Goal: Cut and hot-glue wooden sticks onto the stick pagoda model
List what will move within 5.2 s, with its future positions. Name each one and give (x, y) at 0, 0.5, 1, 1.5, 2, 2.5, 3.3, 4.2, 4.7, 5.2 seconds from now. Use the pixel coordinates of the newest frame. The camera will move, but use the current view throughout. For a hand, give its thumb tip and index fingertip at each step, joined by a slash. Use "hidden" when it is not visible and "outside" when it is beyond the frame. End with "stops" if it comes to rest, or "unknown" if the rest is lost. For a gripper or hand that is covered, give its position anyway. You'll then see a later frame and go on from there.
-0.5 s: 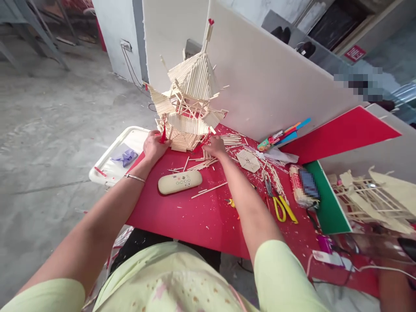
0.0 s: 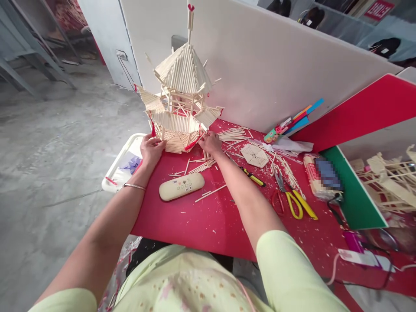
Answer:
right hand: (200, 140)/(203, 137) (209, 140)/(211, 134) (203, 143)/(205, 137) (197, 155)/(198, 151) (187, 170)/(184, 164) (186, 171)/(183, 166) (189, 169)/(187, 164) (193, 169)/(193, 165) (180, 199)/(183, 177) (184, 195)/(183, 175)

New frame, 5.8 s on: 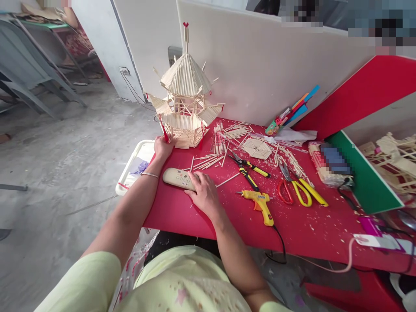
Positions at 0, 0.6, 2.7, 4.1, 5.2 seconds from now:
beige glasses case: (181, 179) (181, 180) (134, 175) hidden hidden
left hand: (175, 140)/(173, 141) (169, 141)/(168, 136) (126, 154)/(119, 151) (208, 172)/(206, 175) (205, 167)/(203, 171)
right hand: (187, 190)/(186, 171) (189, 189)/(188, 170) (158, 198)/(158, 187) (264, 171)/(255, 164) (232, 165)/(229, 161)

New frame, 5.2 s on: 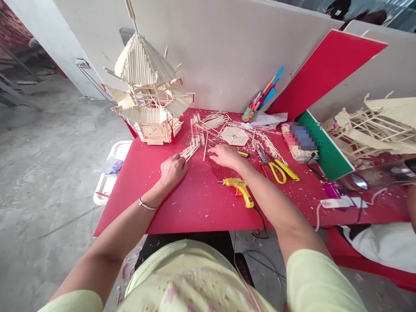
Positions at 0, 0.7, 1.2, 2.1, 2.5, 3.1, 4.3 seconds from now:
black and yellow cutters: (240, 154) (230, 152) (231, 150) (231, 150) (231, 150) (230, 147) (243, 131)
left hand: (184, 162)/(183, 166) (185, 160)/(183, 159) (192, 155)/(188, 155) (231, 154)/(234, 144) (222, 145)/(222, 137) (211, 145)/(206, 134) (203, 143)/(201, 136)
right hand: (210, 156)/(208, 152) (233, 160)/(233, 147) (235, 156)/(238, 143) (293, 134)/(309, 120) (280, 124)/(285, 113) (228, 152)/(231, 141) (235, 138)/(242, 138)

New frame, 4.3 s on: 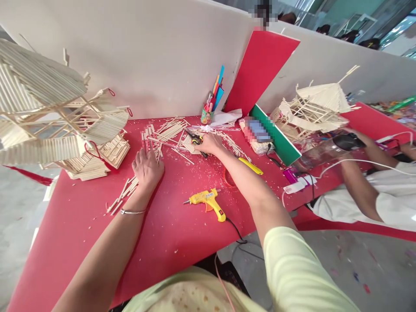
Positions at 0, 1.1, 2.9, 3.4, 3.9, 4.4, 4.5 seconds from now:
black and yellow cutters: (198, 140) (183, 151) stops
bundle of wrapped wooden sticks: (150, 140) (145, 142) (143, 134) (148, 131) (137, 146) (113, 158) (115, 161)
wrapped pair of wooden sticks: hidden hidden (179, 117) (179, 117) (178, 117) (171, 101) (165, 106)
left hand: (159, 161)/(155, 152) (152, 147)/(139, 137) (150, 139)/(148, 140) (150, 136)/(148, 142) (140, 156)/(132, 164) (128, 158)/(137, 164) (130, 161)/(138, 168)
right hand: (194, 146)/(203, 143) (188, 165)/(189, 159) (173, 117)/(174, 121) (167, 144)/(173, 138) (168, 129)/(174, 127) (154, 112)/(157, 111) (146, 112)/(148, 113)

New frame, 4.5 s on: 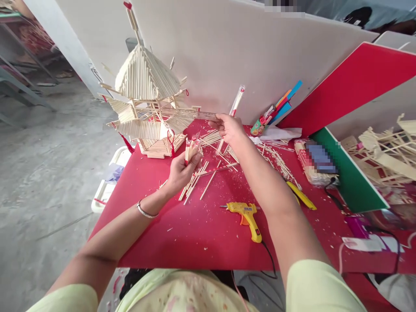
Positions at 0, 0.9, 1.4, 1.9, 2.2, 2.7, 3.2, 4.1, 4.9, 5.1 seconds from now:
yellow hot glue gun: (245, 214) (245, 214) (245, 214) (245, 214) (245, 214) (245, 214) (247, 211) (258, 195) stops
bundle of wrapped wooden sticks: (190, 152) (185, 161) (152, 194) (187, 162) (195, 157) (171, 177) (178, 171) (192, 180) (185, 162) (179, 165)
wrapped pair of wooden sticks: (233, 113) (236, 160) (225, 166) (234, 145) (242, 156) (182, 183) (191, 191) hidden hidden hidden
single wooden stick: hidden hidden hidden hidden hidden hidden hidden hidden (197, 178) (202, 195)
single wooden stick: hidden hidden hidden hidden hidden hidden hidden hidden (199, 187) (203, 206)
left hand: (199, 154)/(199, 162) (196, 164)/(189, 174) (191, 191)/(180, 170) (201, 164)/(202, 157) (200, 162)/(198, 162) (187, 191)/(186, 185) (194, 180)/(194, 179) (211, 192)/(200, 194) (200, 174)/(201, 172) (195, 173)/(197, 177)
right hand: (215, 114)/(216, 116) (230, 143)/(220, 161) (215, 156)/(214, 172) (221, 137)/(215, 149) (224, 147)/(215, 165) (176, 182)/(174, 188) (252, 224)/(255, 214) (203, 184)/(197, 181) (199, 192)/(195, 195) (208, 210)/(204, 212)

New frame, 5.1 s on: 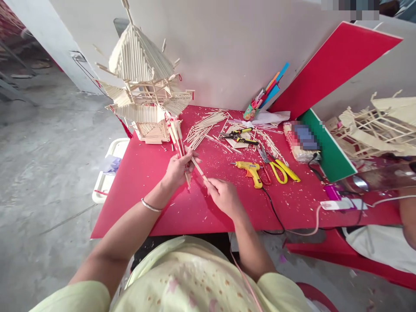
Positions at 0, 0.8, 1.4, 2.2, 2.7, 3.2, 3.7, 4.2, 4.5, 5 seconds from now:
bundle of wrapped wooden sticks: (177, 143) (196, 150) (190, 147) (193, 156) (187, 155) (183, 151) (179, 151) (183, 150) (179, 147) (169, 148)
single wooden stick: (200, 172) (203, 184) stops
single wooden stick: (202, 174) (214, 186) stops
long wooden sticks with loose plastic wrapper: hidden hidden (205, 146) (214, 153) (246, 159) (281, 134) (202, 158) (286, 103) (227, 147) (192, 150)
left hand: (193, 148)/(195, 155) (202, 159)/(200, 164) (197, 155)/(195, 158) (204, 167)/(201, 169) (199, 163)/(197, 167) (195, 158)/(192, 162) (193, 162)/(193, 158) (194, 158)/(195, 159) (185, 152)/(192, 155) (183, 152)/(183, 158)
right hand: (206, 182)/(202, 186) (205, 152)/(205, 155) (202, 150)/(203, 148) (210, 151)/(204, 149) (265, 117)/(246, 130) (322, 96)/(294, 100) (188, 151)/(186, 149) (355, 60)/(300, 76) (248, 112)/(227, 122) (177, 144)/(181, 153)

